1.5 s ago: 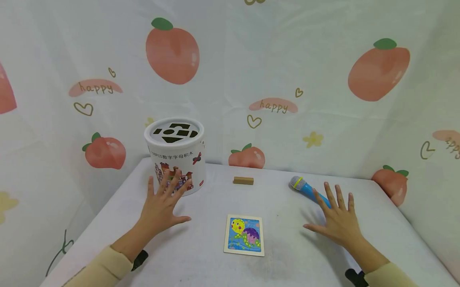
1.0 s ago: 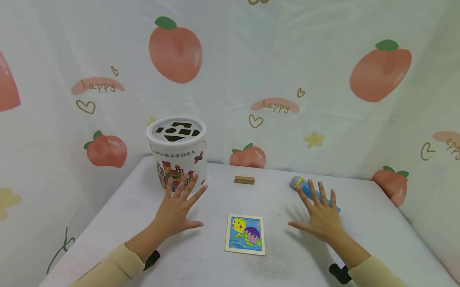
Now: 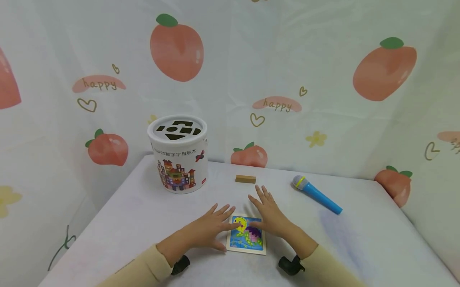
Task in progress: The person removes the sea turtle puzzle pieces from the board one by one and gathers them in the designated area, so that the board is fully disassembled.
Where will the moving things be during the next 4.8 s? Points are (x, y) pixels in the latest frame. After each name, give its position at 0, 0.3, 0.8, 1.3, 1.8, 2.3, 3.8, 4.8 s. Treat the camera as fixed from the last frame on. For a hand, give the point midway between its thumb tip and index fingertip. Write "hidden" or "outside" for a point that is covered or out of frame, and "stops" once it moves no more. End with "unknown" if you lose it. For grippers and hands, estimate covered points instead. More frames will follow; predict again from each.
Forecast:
blue corner puzzle piece with part of yellow turtle head: (238, 222) (238, 222) (237, 221) (237, 222) (236, 221) (237, 220) (266, 218) (277, 223)
right hand: (246, 212) (239, 214) (233, 220) (233, 221) (233, 221) (235, 218) (266, 214) (277, 221)

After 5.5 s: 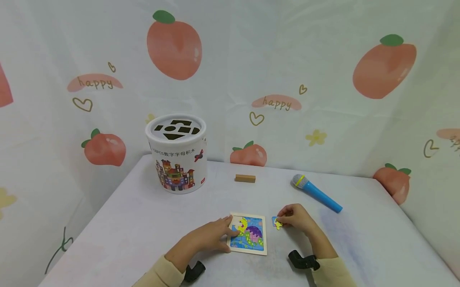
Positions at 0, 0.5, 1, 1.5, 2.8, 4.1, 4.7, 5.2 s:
blue edge puzzle piece with yellow patch: (247, 222) (247, 222) (247, 222) (247, 221) (246, 220) (271, 218) (289, 219) (291, 222)
right hand: (277, 221) (277, 221) (269, 216) (246, 220) (244, 220) (271, 216) (289, 218) (291, 220)

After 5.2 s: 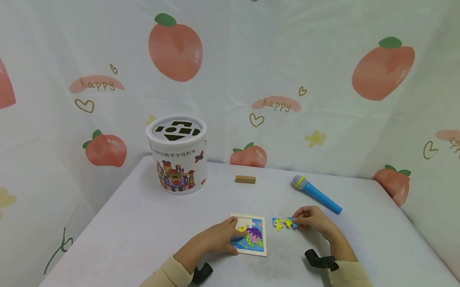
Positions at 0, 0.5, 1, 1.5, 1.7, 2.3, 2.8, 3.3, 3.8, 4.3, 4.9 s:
right hand: (291, 221) (291, 222) (291, 227) (293, 226) (292, 223) (258, 221) (252, 224) stops

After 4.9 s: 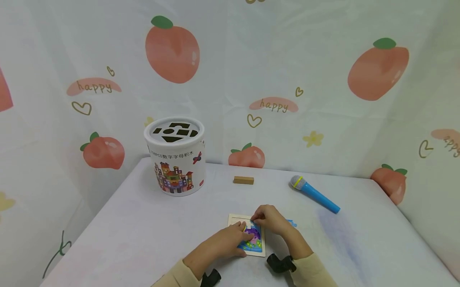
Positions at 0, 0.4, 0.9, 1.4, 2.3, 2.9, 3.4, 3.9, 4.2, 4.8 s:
blue corner puzzle piece with purple tab: (256, 225) (255, 225) (253, 223) (258, 221) (291, 221) (304, 224) stops
right hand: (251, 223) (251, 222) (251, 223) (254, 221) (290, 220) (304, 223) (302, 225) (302, 230) stops

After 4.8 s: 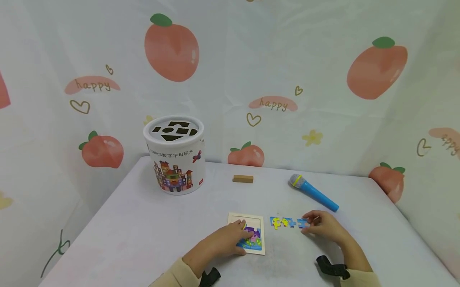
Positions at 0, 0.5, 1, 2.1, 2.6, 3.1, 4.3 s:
blue edge puzzle piece with turtle chin and flipper: hidden (236, 231) (236, 231) (235, 231) (235, 230) (235, 230) (263, 230)
left hand: (250, 248) (237, 227) (231, 226) (232, 229) unknown
right hand: (302, 227) (291, 218) (255, 222) (234, 232) (234, 231) (234, 229) (263, 228)

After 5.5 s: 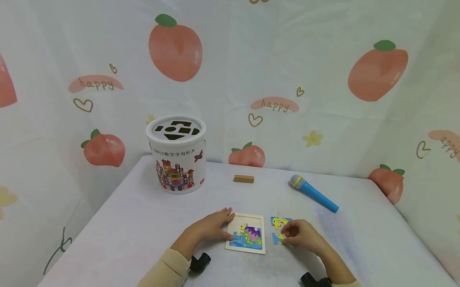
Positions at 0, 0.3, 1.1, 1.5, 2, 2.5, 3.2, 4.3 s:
right hand: (280, 241) (280, 243) (280, 241) (280, 241) (274, 235) (247, 229) stops

